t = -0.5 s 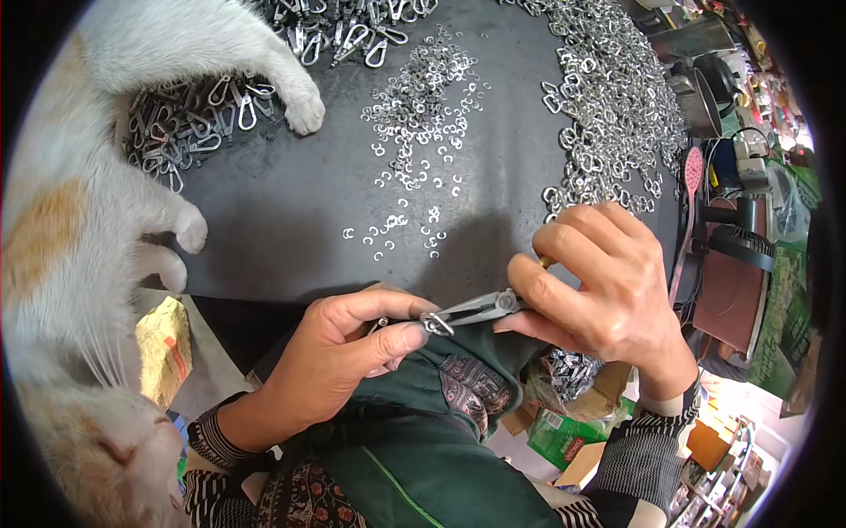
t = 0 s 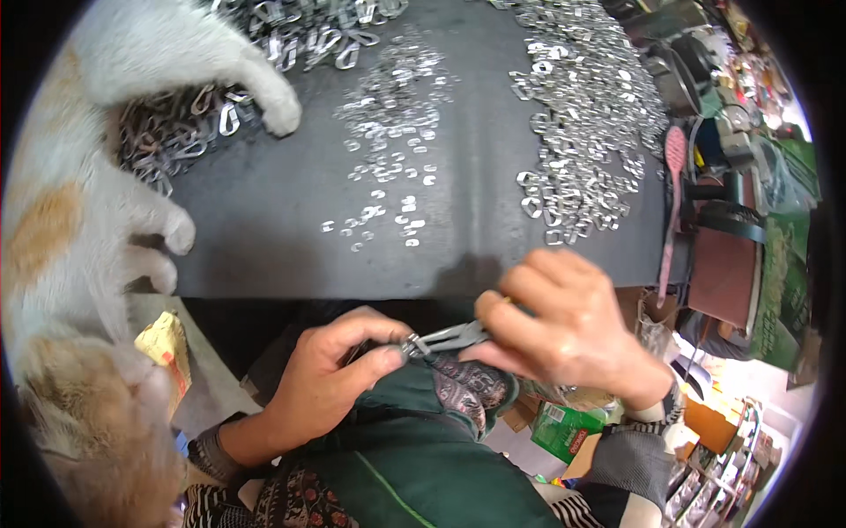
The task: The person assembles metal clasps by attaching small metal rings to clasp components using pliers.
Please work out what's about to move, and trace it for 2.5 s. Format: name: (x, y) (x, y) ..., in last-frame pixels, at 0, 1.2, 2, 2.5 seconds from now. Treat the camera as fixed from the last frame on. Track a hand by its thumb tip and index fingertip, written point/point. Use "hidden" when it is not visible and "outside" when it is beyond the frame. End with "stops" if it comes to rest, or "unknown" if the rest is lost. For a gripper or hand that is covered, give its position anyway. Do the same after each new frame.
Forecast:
metal pliers: (465, 335) (461, 224) (457, 223) (459, 283)
metal swivel clasp: (411, 348) (418, 337) (400, 317) (406, 307)
left hand: (398, 358)/(406, 340) (402, 347)/(417, 328) (381, 330)/(396, 314) (390, 317)/(398, 306)
right hand: (480, 352)/(498, 312) (472, 264)/(485, 216) (479, 231)/(485, 187) (466, 297)/(480, 250)

